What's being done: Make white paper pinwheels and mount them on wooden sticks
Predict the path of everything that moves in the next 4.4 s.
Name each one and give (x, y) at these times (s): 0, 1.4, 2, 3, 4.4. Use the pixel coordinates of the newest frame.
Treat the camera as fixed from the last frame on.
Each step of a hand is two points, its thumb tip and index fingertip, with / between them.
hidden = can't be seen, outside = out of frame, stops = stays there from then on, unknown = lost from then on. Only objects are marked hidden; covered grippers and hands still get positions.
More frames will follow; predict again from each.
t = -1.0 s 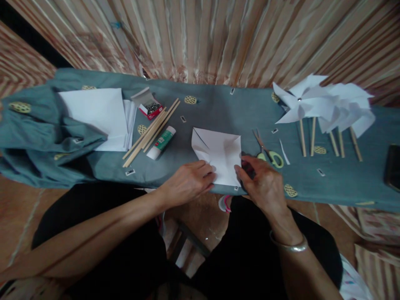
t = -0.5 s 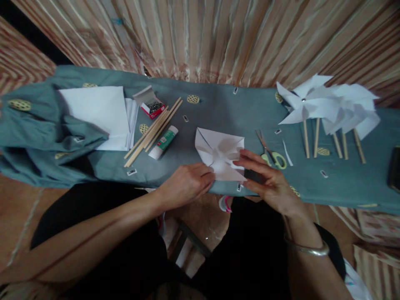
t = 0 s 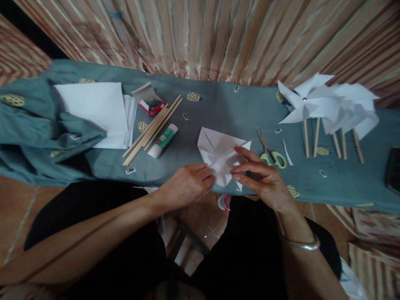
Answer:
left hand: (212, 185)/(211, 184) (216, 185)/(220, 181) (216, 185)/(218, 182) (215, 186)/(217, 183) (222, 188)/(222, 178)
right hand: (233, 176)/(232, 173) (227, 166)/(227, 169) (227, 166)/(222, 165) (218, 171)/(205, 156) (248, 161)/(251, 154)

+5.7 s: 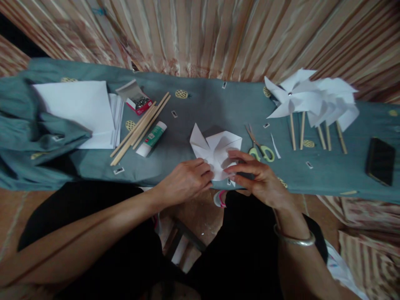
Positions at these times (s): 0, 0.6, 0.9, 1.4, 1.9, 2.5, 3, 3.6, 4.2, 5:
left hand: (214, 185)/(209, 180) (209, 181)/(208, 182) (208, 180)/(206, 179) stops
right hand: (231, 176)/(224, 173) (223, 164)/(222, 165) (219, 160)/(217, 161) (216, 159)/(215, 159) (215, 157)/(215, 158) (214, 157)/(214, 156) (215, 157)/(215, 155) (215, 157)/(214, 157) (216, 164)/(208, 156) (214, 166)/(207, 152)

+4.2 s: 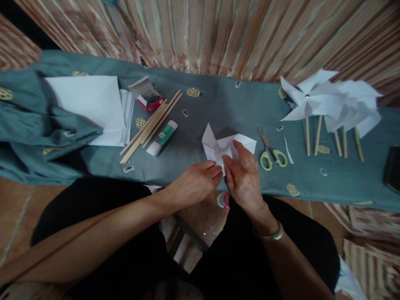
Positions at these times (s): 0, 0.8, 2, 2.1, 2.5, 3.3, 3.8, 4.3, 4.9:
left hand: (216, 182)/(219, 180) (215, 183)/(217, 181) (216, 174)/(214, 176) (212, 169)/(211, 170) (204, 150)/(207, 150) (222, 184)/(221, 183) (221, 181)/(219, 180) (221, 177)/(226, 172) (221, 180)/(224, 180)
right hand: (226, 166)/(218, 157) (225, 168)/(219, 153) (253, 152)/(251, 137) (253, 152)/(252, 138) (249, 162)/(248, 155) (257, 167)/(252, 159) (247, 178)/(237, 169) (235, 166)/(231, 167) (228, 163)/(227, 165)

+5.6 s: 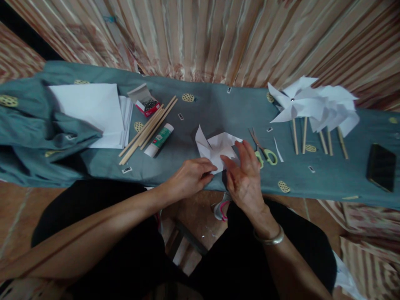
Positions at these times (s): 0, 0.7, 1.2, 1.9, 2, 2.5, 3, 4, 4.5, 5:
white folded paper pinwheel: (217, 152) (215, 152) (215, 152) (212, 153) (211, 153) (211, 153) (215, 152) (208, 143) (209, 140) (212, 144)
left hand: (212, 175)/(219, 173) (212, 175)/(219, 173) (212, 174)/(218, 174) (191, 145)/(191, 153) (188, 146)/(191, 149) (192, 152)/(194, 148) (198, 140)/(210, 149) (215, 147)/(208, 140) (215, 144)/(209, 138) (215, 147)/(211, 141)
right hand: (231, 168)/(221, 158) (225, 165)/(216, 158) (224, 165)/(212, 156) (223, 168)/(212, 159) (222, 170)/(213, 159) (220, 164)/(213, 159) (220, 161)/(211, 158) (215, 170)/(207, 145) stops

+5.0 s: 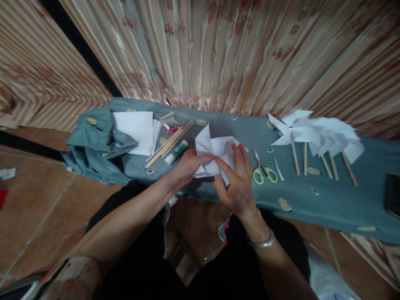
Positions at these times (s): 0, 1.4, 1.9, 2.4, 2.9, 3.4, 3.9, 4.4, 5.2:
white folded paper pinwheel: (216, 156) (225, 159) (227, 161) (226, 161) (225, 159) (227, 159) (226, 160) (221, 151) (125, 91)
left hand: (218, 158)/(216, 154) (226, 161)/(221, 156) (228, 167)/(223, 158) (226, 164)/(223, 157) (225, 162)/(220, 155) (226, 162)/(221, 154) (226, 162)/(221, 154) (221, 154)/(217, 148) (126, 89)/(120, 81)
right hand: (219, 176)/(214, 157) (225, 162)/(230, 151) (227, 162)/(231, 156) (225, 163)/(229, 158) (226, 163)/(229, 154) (228, 162)/(233, 154) (228, 162)/(234, 155) (237, 150)/(235, 149) (180, 134)/(177, 135)

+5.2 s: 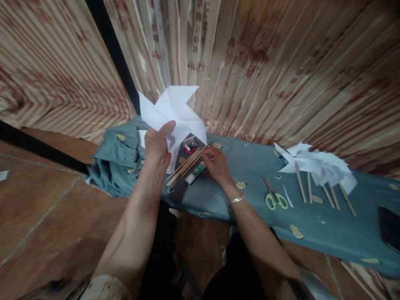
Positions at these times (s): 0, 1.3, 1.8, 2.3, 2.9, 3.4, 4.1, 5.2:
white folded paper pinwheel: (175, 122) (182, 125) (183, 126) (185, 127) (231, 147) (238, 155) (244, 162) (261, 176)
small metal thumbtack: hidden hidden hidden hidden (239, 185) (240, 186) (272, 179) (263, 179)
left hand: (178, 121)/(172, 114) (187, 122)/(181, 118) (187, 123)/(181, 117) (189, 128)/(184, 123) (234, 148)/(227, 144) (241, 158)/(234, 152) (245, 163)/(240, 158) (263, 179)/(255, 173)

